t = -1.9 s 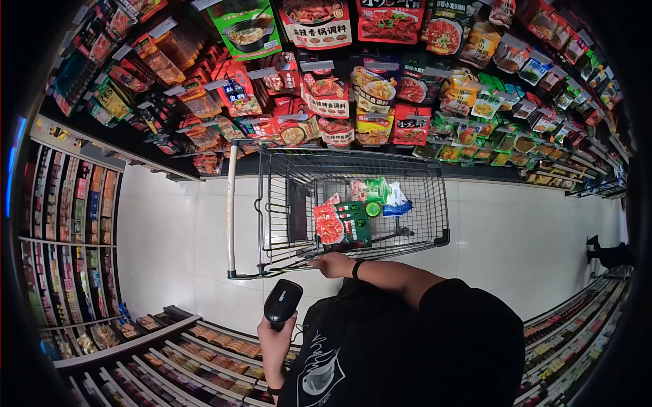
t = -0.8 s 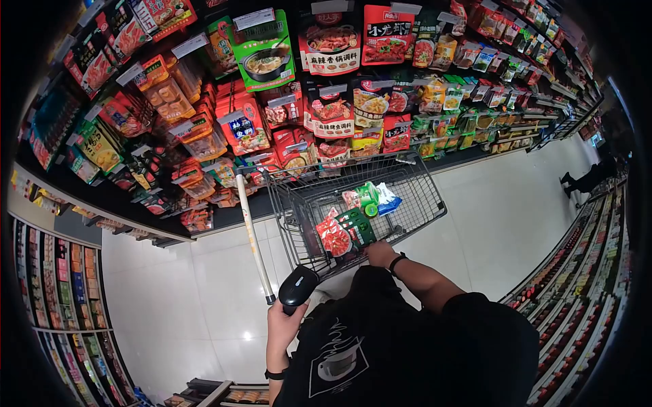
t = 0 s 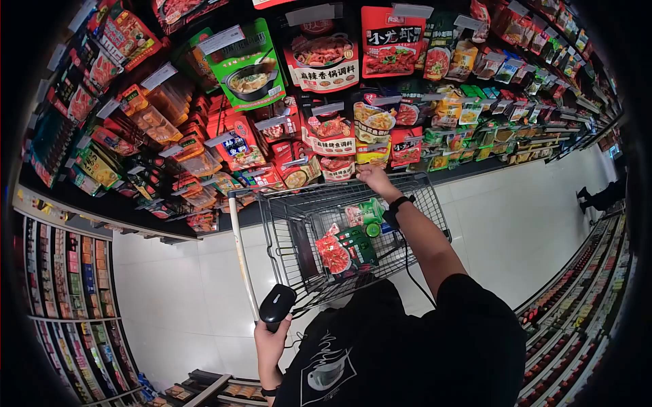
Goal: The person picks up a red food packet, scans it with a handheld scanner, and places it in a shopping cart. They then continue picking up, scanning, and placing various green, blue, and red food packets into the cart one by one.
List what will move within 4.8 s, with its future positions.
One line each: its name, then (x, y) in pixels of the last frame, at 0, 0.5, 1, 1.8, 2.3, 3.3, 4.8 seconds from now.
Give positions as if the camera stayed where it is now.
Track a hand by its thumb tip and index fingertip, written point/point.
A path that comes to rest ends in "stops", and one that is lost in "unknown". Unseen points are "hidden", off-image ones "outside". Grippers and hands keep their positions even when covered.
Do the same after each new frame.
black handheld barcode scanner: (277, 304) (283, 305) (281, 310) (281, 316) (284, 315) (285, 314) (271, 317)
red, black and cream seasoning packet: (330, 129) (330, 129) (325, 130) (324, 134) (327, 132) (327, 137) (355, 222)
left hand: (288, 316)/(283, 316) (297, 315)/(291, 314) (294, 320)/(289, 319) (294, 324)/(288, 326) (297, 324)/(291, 325) (298, 323)/(291, 323) (282, 328)/(275, 323)
right hand: (356, 177)/(360, 170) (336, 132)/(351, 124) (335, 127)/(350, 122) (333, 138)/(341, 131) (334, 125)/(347, 120) (337, 128)/(345, 136) (347, 240)/(348, 238)

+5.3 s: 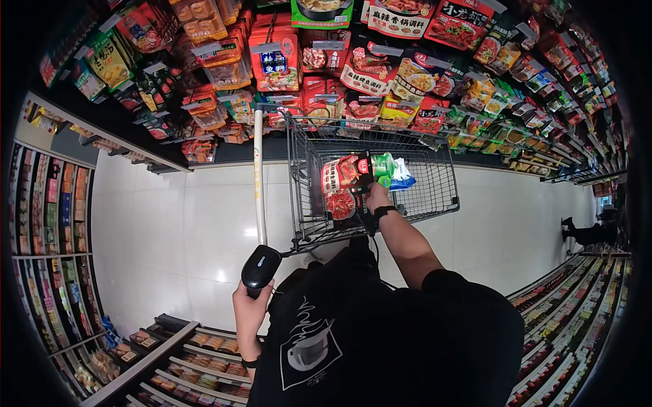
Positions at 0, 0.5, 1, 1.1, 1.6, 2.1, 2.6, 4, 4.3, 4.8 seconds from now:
black handheld barcode scanner: (260, 269) (267, 264) (304, 234) (319, 225) (373, 213) (377, 211) (364, 218) (373, 225) (373, 233) (370, 250)
wire shopping cart: (362, 181) (362, 181) (362, 181) (362, 181) (362, 181) (362, 181) (362, 181) (362, 181) (362, 181) (362, 168)
blue and yellow seasoning packet: (417, 77) (417, 77) (417, 77) (417, 77) (417, 77) (415, 77) (412, 77) (380, 159) (353, 177) (353, 177)
left hand: (271, 282)/(264, 277) (275, 277)/(269, 272) (312, 251)/(305, 244) (326, 241)/(318, 235) (389, 224)/(378, 225) (393, 224)/(381, 224) (381, 230)/(369, 230) (388, 235)/(376, 233) (389, 242)/(378, 241) (386, 255)/(376, 257)
right hand: (369, 187)/(368, 184) (354, 224)/(356, 226) (394, 199)/(394, 200) (410, 179)/(409, 181) (429, 93)/(436, 90) (425, 84)/(433, 85) (420, 81)/(425, 90) (400, 156)/(397, 158) (382, 196)/(384, 195) (374, 228)/(375, 221)

